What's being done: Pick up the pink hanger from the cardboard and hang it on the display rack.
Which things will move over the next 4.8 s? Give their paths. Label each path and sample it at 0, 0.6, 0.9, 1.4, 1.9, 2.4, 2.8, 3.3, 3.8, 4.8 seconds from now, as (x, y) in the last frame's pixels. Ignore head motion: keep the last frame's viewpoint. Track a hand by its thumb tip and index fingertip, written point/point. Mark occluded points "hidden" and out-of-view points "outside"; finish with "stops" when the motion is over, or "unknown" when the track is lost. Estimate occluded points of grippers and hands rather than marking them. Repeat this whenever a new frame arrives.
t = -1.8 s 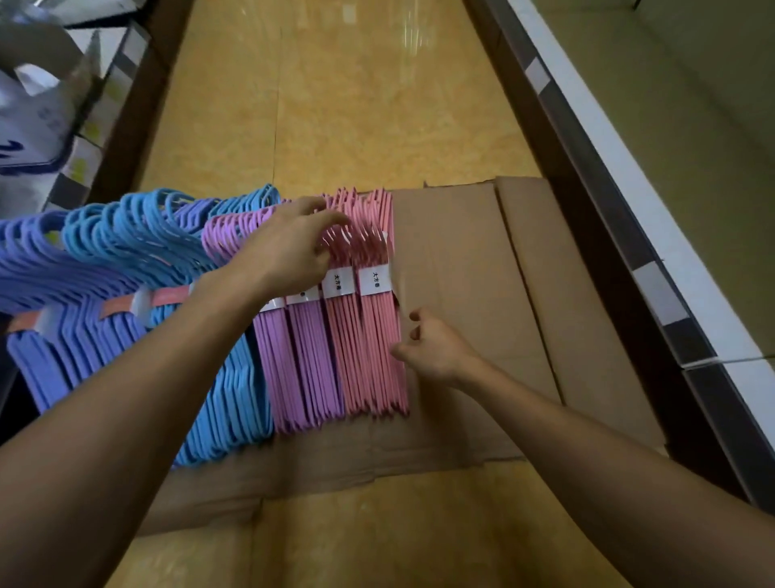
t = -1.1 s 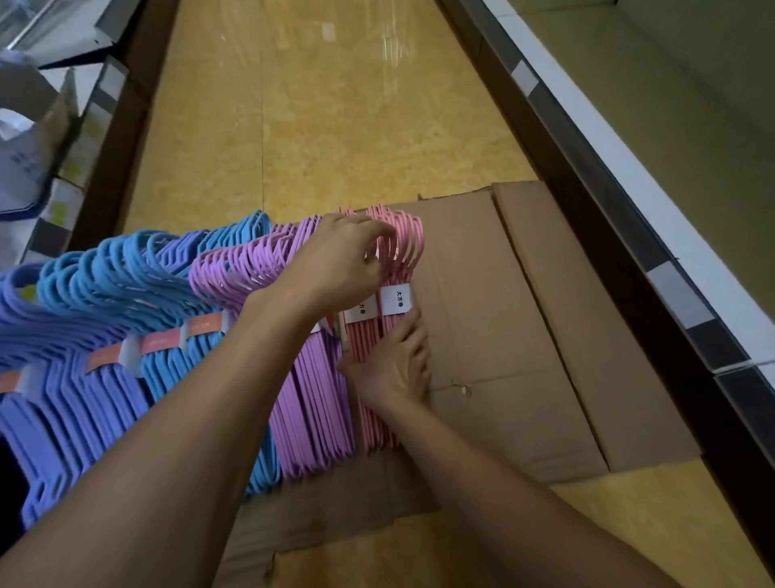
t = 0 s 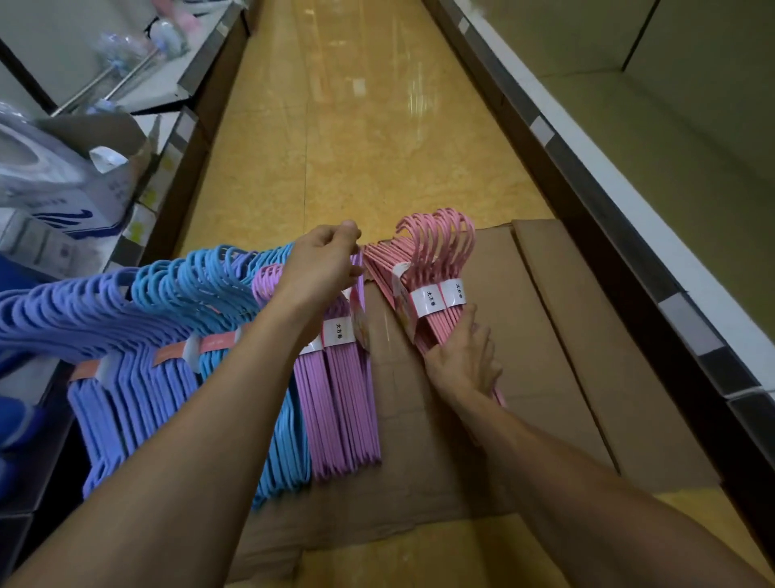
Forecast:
bunch of pink hangers: (434, 303) (433, 218) (390, 201) (373, 138) hidden hidden hidden hidden hidden hidden
left hand: (350, 217)/(361, 230) (351, 193)/(352, 207) (263, 131)/(289, 145) (178, 79)/(198, 88) unknown
right hand: (437, 346)/(474, 301) (498, 273)/(486, 222) (473, 267)/(450, 195) (487, 160)/(441, 65) unknown

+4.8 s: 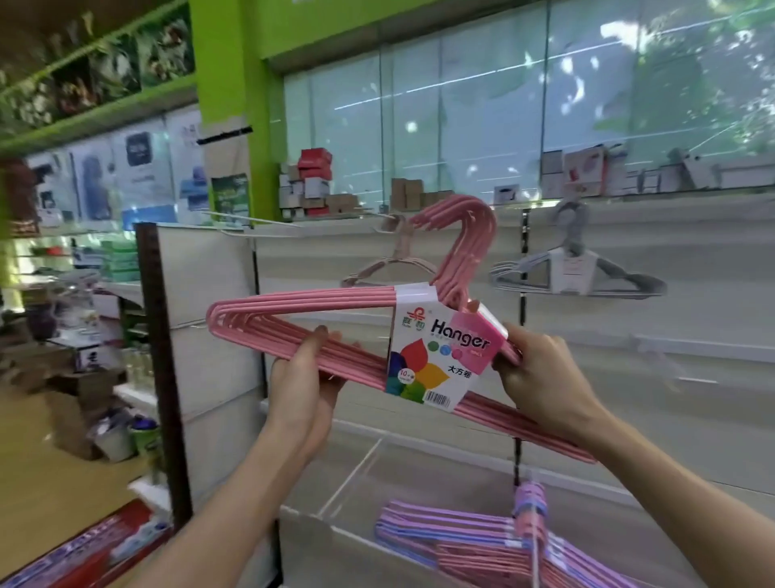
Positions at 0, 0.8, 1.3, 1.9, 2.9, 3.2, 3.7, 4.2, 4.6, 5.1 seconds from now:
bunch of pink hangers: (438, 348) (253, 284) (239, 260) (237, 259) (255, 269) (265, 267) (265, 270) (255, 270) (230, 268) (214, 269)
left hand: (332, 334)/(338, 333) (183, 286)/(180, 287) (183, 263)/(179, 266) (207, 263)/(204, 265) (242, 283)/(248, 281) (253, 282)/(258, 281) (254, 277)/(260, 281) (242, 281)/(255, 294) (234, 267)/(242, 270) (237, 275)/(258, 274)
right hand: (500, 355)/(486, 355) (308, 285)/(305, 293) (279, 259)/(275, 265) (282, 258)/(276, 261) (295, 268)/(283, 268) (304, 267)/(293, 267) (310, 272)/(299, 272) (304, 274)/(311, 265) (281, 273)/(289, 262) (311, 302)/(321, 295)

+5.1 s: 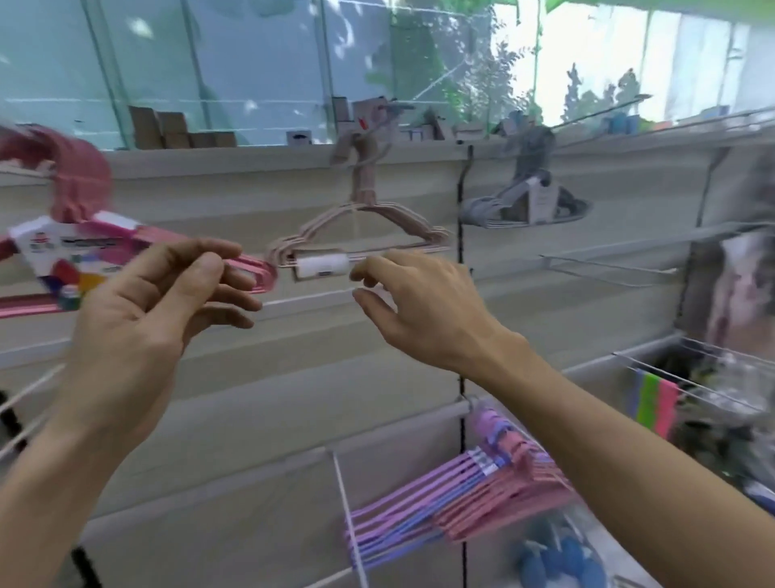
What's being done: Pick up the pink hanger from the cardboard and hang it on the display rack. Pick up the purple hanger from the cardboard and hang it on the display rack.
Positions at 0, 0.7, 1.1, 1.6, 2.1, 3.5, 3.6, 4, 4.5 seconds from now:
left hand: (209, 258)/(235, 249) outside outside outside outside outside outside outside outside
right hand: (359, 289)/(355, 273) outside outside outside outside outside outside outside outside

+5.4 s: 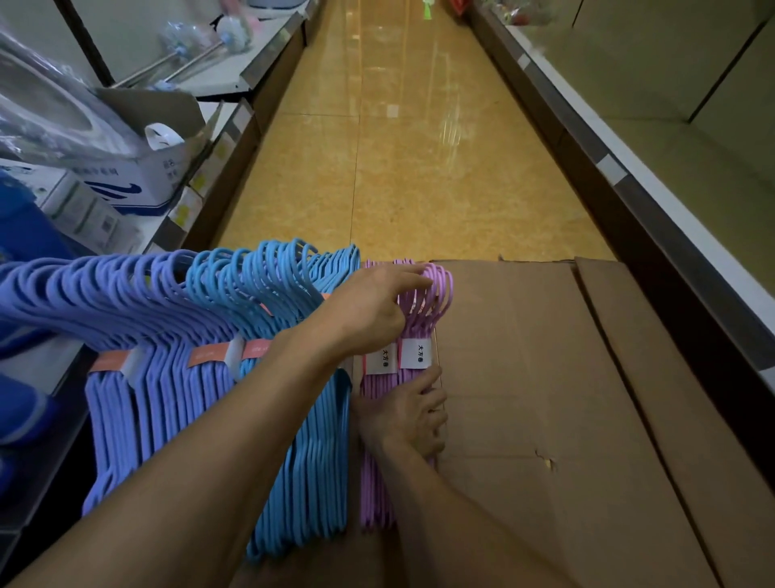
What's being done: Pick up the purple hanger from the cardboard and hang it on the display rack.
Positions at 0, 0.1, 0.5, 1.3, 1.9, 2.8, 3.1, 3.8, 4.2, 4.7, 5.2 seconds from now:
bunch of purple hangers: (397, 364) (396, 362) (438, 339) (506, 201) (464, 252) hidden hidden hidden hidden hidden hidden
left hand: (380, 299)/(430, 266) (379, 297)/(424, 263) (359, 270)/(389, 249) (418, 187)/(413, 205) (358, 182)/(363, 199) unknown
right hand: (345, 382)/(436, 366) (359, 385)/(432, 365) (435, 371)/(475, 346) (568, 272)/(573, 239) (513, 277)/(504, 277) unknown

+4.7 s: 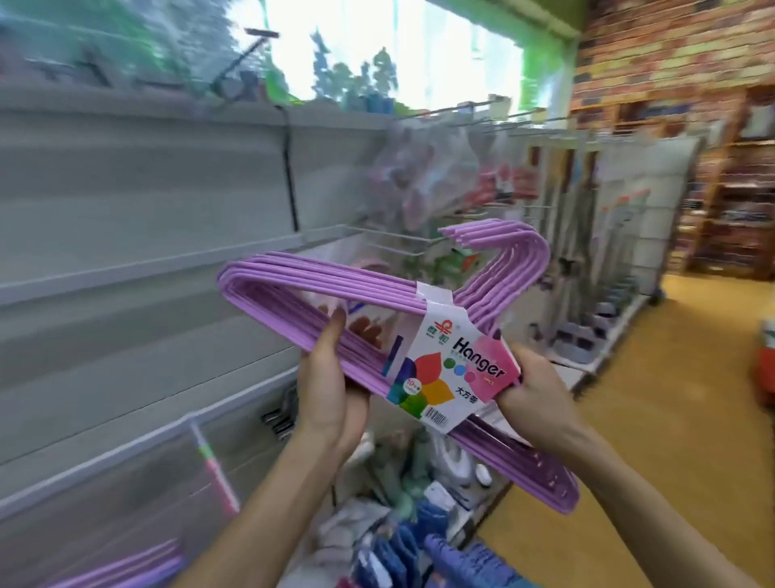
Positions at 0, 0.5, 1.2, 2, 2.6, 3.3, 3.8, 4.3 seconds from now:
bunch of purple hangers: (448, 364) (211, 420) outside outside outside outside outside outside
left hand: (351, 308)/(362, 304) outside/(13, 411) unknown
right hand: (475, 376)/(471, 364) (241, 436)/(234, 411) outside outside outside outside outside outside

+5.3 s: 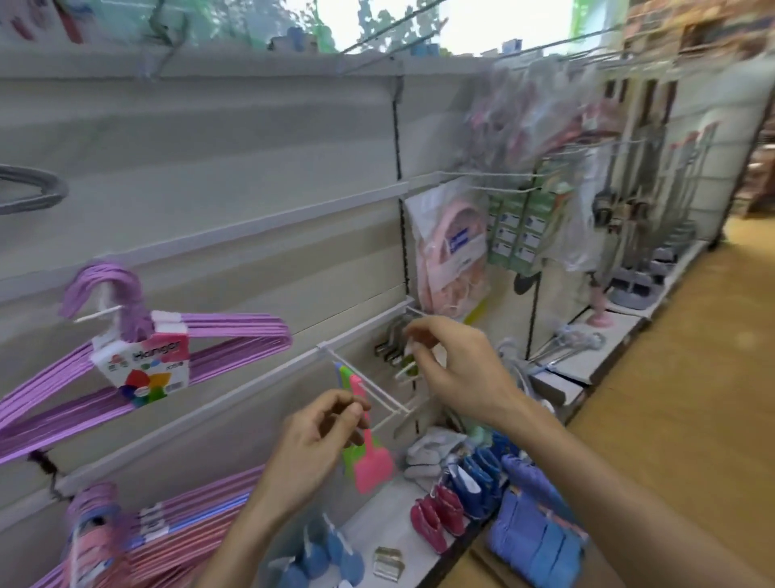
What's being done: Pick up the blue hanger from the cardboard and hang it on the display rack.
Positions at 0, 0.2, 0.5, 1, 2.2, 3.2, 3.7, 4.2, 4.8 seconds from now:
bunch of light blue hangers: (557, 539) (557, 539) (557, 539) (557, 539) (557, 539) (557, 539) (557, 539) (566, 537) (599, 560)
left hand: (354, 410)/(369, 414) (464, 393)/(473, 400) (588, 389)/(599, 393) (668, 405)/(677, 409) (567, 509)/(570, 507) (560, 504)/(559, 493) (566, 505)/(564, 489) (569, 509)/(569, 495) (601, 524)/(595, 502)
right hand: (418, 346)/(407, 335) (525, 323)/(513, 314) (666, 325)/(651, 317) (762, 350)/(748, 342) (633, 533)/(633, 522) (585, 557)/(585, 561) (562, 552)/(564, 551) (557, 546)/(557, 543) (596, 569)/(593, 567)

